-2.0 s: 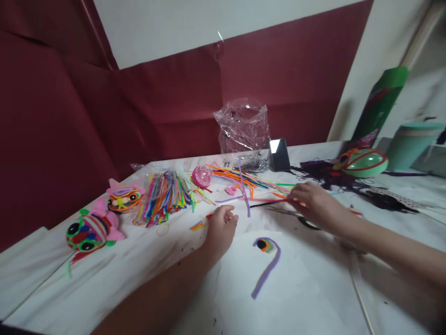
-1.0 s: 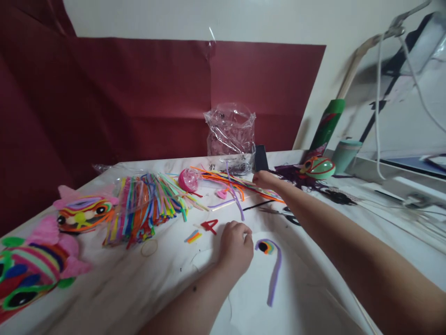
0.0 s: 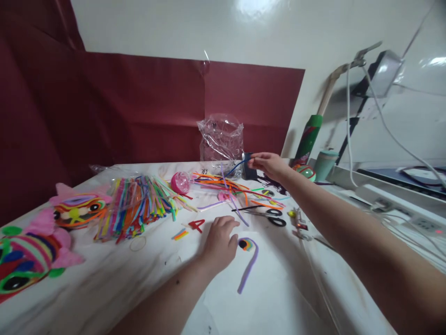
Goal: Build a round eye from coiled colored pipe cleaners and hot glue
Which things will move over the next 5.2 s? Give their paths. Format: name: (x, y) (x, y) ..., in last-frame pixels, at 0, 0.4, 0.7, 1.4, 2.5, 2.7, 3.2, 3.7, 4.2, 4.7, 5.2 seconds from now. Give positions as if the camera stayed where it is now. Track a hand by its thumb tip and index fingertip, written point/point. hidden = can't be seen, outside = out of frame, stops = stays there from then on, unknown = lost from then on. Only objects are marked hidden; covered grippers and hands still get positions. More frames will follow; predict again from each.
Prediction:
long blue pipe cleaner: (238, 165) (238, 181) (244, 175) hidden (321, 240) (312, 243) (320, 249) (295, 226) (287, 220) stops
left hand: (233, 236)/(240, 228) (224, 223)/(226, 218) (236, 187)/(234, 180) (235, 178)/(234, 181) (232, 246)/(235, 247) (235, 248)/(240, 246) (238, 245)/(243, 249) (236, 245)/(242, 250) (237, 246)/(240, 244) (235, 243)/(239, 247) (234, 244)/(237, 246)
right hand: (251, 157)/(248, 156) (249, 171)/(247, 170) (251, 168)/(250, 169) (286, 170)/(275, 167) (260, 242)/(256, 247) (255, 247)/(251, 252) (268, 251)/(263, 256) (265, 241)/(260, 246) (266, 244)/(261, 252) (266, 247)/(263, 254) (264, 242)/(258, 246)

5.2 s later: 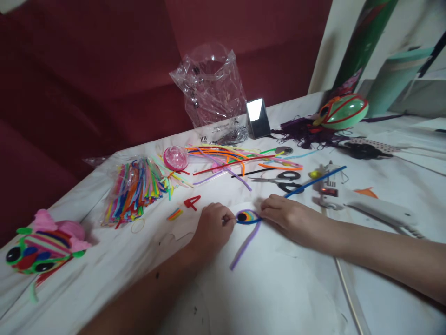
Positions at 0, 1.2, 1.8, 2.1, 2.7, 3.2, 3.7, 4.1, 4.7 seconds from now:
long blue pipe cleaner: (298, 190) (303, 203) (311, 209) (311, 208) (328, 191) (296, 192) (296, 184) (297, 190) (312, 159)
left hand: (229, 221)/(232, 224) (229, 223)/(233, 222) (231, 222)/(234, 224) (232, 222)/(234, 225) (252, 249)/(245, 244) (242, 232)/(244, 237) (242, 230)/(242, 234) (241, 229)/(242, 233) (242, 233)/(242, 237)
right hand: (263, 219)/(257, 222) (261, 222)/(263, 227) (262, 227)/(259, 229) (264, 228)/(259, 231) (268, 222)/(261, 228) (299, 179)/(288, 184) (341, 157)/(340, 165) (355, 174)/(347, 174) (290, 182)/(282, 180)

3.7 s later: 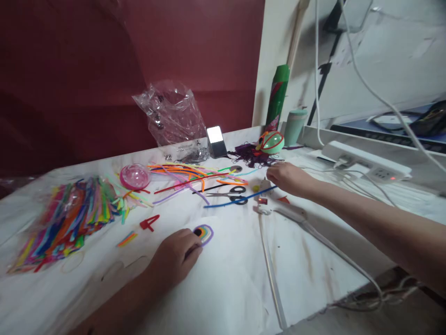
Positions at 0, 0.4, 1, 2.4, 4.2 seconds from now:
long blue pipe cleaner: (244, 198) (243, 204) (250, 179) stops
black-handled scissors: (231, 195) (231, 195) (231, 195) (227, 230) (231, 199)
purple pipe cleaner piece: hidden hidden hidden (198, 237) (135, 236)
left hand: (198, 247)/(199, 251) (198, 246)/(199, 250) (198, 249)/(198, 254) (195, 244)/(194, 249) (207, 260)/(211, 249)
right hand: (270, 177)/(270, 183) (278, 189)/(274, 189) (239, 197)/(234, 196) (238, 228)/(231, 225) (243, 200)/(232, 199)

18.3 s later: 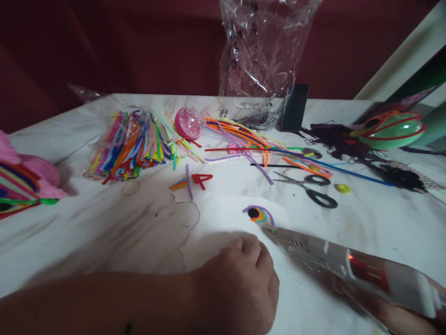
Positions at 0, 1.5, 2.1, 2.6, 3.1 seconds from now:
white hot glue gun: hidden (419, 206) (430, 226) stops
short orange pipe cleaner: (311, 170) (311, 170) (304, 163) (266, 206) (250, 226)
left hand: (271, 289)/(266, 269) (263, 268)/(262, 254) (260, 265)/(258, 260) (256, 273)/(245, 264) (226, 212)/(231, 217)

